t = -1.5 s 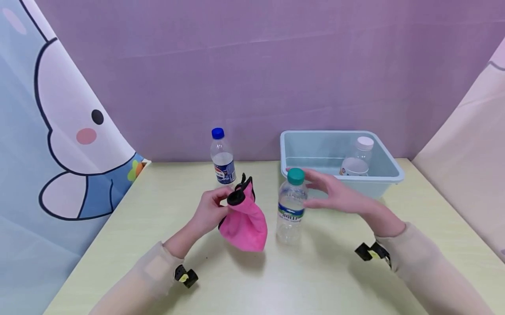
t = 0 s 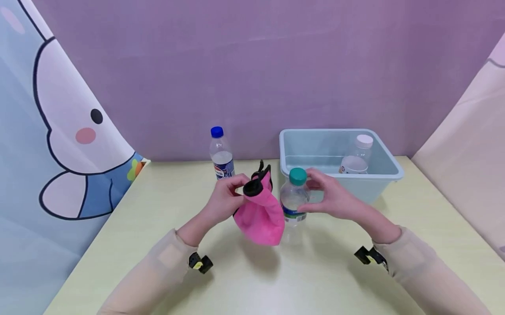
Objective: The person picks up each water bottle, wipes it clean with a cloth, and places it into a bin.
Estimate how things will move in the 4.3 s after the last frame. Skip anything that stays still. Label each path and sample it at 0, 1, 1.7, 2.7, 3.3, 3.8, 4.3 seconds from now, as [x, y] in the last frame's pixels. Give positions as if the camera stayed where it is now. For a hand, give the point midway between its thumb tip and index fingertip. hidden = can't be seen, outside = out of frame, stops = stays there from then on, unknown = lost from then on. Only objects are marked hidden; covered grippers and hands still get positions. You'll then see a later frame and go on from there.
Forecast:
pink cloth with black trim: [260, 212] [269, 229] [268, 235] [273, 220] [263, 244] [273, 222] [274, 214]
left hand: [253, 194] [268, 209] [267, 216] [270, 200] [267, 225] [269, 203] [267, 195]

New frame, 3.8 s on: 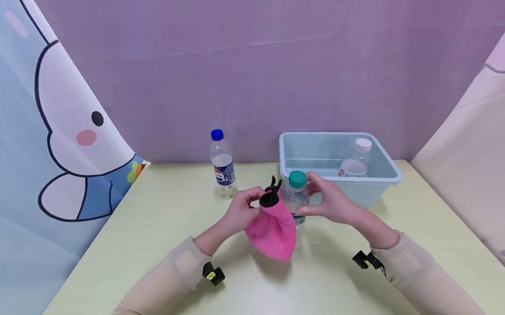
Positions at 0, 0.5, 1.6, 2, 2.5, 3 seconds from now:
pink cloth with black trim: [272, 225] [273, 217] [254, 220] [250, 218] [248, 219] [241, 218]
clear bottle with green cap: [297, 209] [298, 208] [305, 198] [313, 184] [341, 137] [351, 124]
left hand: [268, 206] [266, 198] [247, 202] [243, 202] [241, 203] [234, 202]
right hand: [296, 200] [296, 200] [311, 184] [320, 166] [353, 118] [362, 109]

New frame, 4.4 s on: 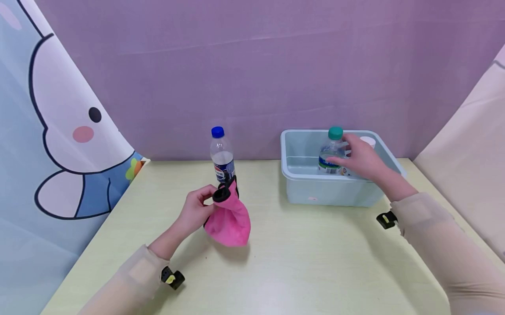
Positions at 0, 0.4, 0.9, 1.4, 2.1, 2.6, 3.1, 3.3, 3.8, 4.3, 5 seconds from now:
pink cloth with black trim: [229, 217] [229, 217] [227, 219] [222, 219] [215, 221] [203, 222] [193, 223] [189, 224] [184, 223] stops
left hand: [220, 201] [221, 201] [219, 203] [213, 204] [206, 206] [192, 208] [182, 209] [179, 210] [173, 209] stops
right hand: [330, 150] [332, 150] [338, 141] [343, 137] [301, 159] [268, 168] [247, 161] [240, 161] [228, 153] [219, 145] [220, 147]

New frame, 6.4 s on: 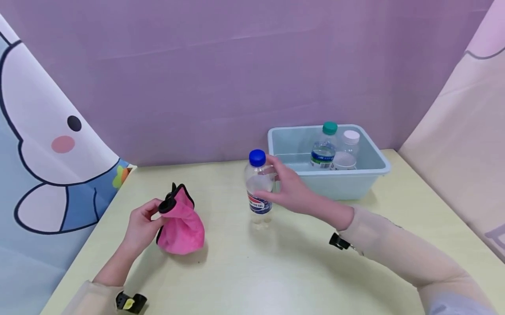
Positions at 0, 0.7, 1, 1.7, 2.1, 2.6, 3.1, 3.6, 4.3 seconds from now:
pink cloth with black trim: [181, 224] [189, 223] [194, 222] [215, 216] [235, 209] [257, 203] [267, 210] [262, 236] [267, 208]
Pepsi bottle with blue cap: [260, 190] [284, 197] [288, 201] [289, 204] [289, 202] [289, 202] [292, 201] [288, 202] [292, 204]
left hand: [169, 212] [177, 211] [181, 210] [205, 202] [226, 193] [253, 185] [262, 191] [262, 216] [261, 188]
right hand: [255, 176] [283, 184] [286, 188] [288, 192] [289, 190] [289, 189] [289, 191] stops

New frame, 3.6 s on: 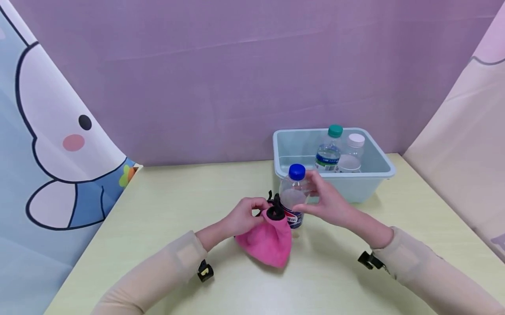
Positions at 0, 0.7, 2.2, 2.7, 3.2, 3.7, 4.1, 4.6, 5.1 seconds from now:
pink cloth with black trim: [267, 236] [273, 208] [271, 219] [265, 210] [251, 216] [242, 222] [243, 221] [261, 213] [270, 216]
left hand: [267, 217] [267, 188] [266, 198] [256, 192] [242, 199] [234, 204] [235, 203] [255, 193] [266, 194]

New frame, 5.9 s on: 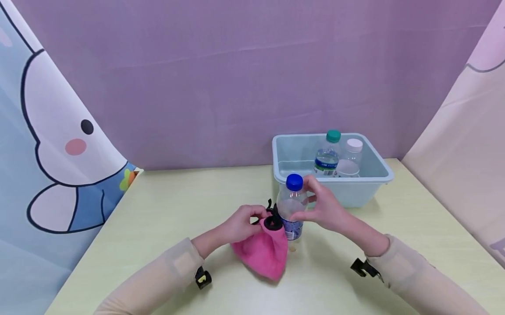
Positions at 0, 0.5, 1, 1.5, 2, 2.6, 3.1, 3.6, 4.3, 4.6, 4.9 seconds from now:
pink cloth with black trim: [263, 248] [269, 220] [268, 222] [261, 251] [268, 236] [269, 219] [259, 223] [247, 227] [237, 225] stops
left hand: [266, 226] [265, 200] [266, 201] [265, 230] [266, 215] [265, 200] [252, 204] [240, 209] [229, 208] stops
right hand: [291, 203] [291, 203] [292, 203] [292, 203] [292, 203] [292, 203] [290, 204] [287, 203] [294, 191] [289, 196] [291, 197]

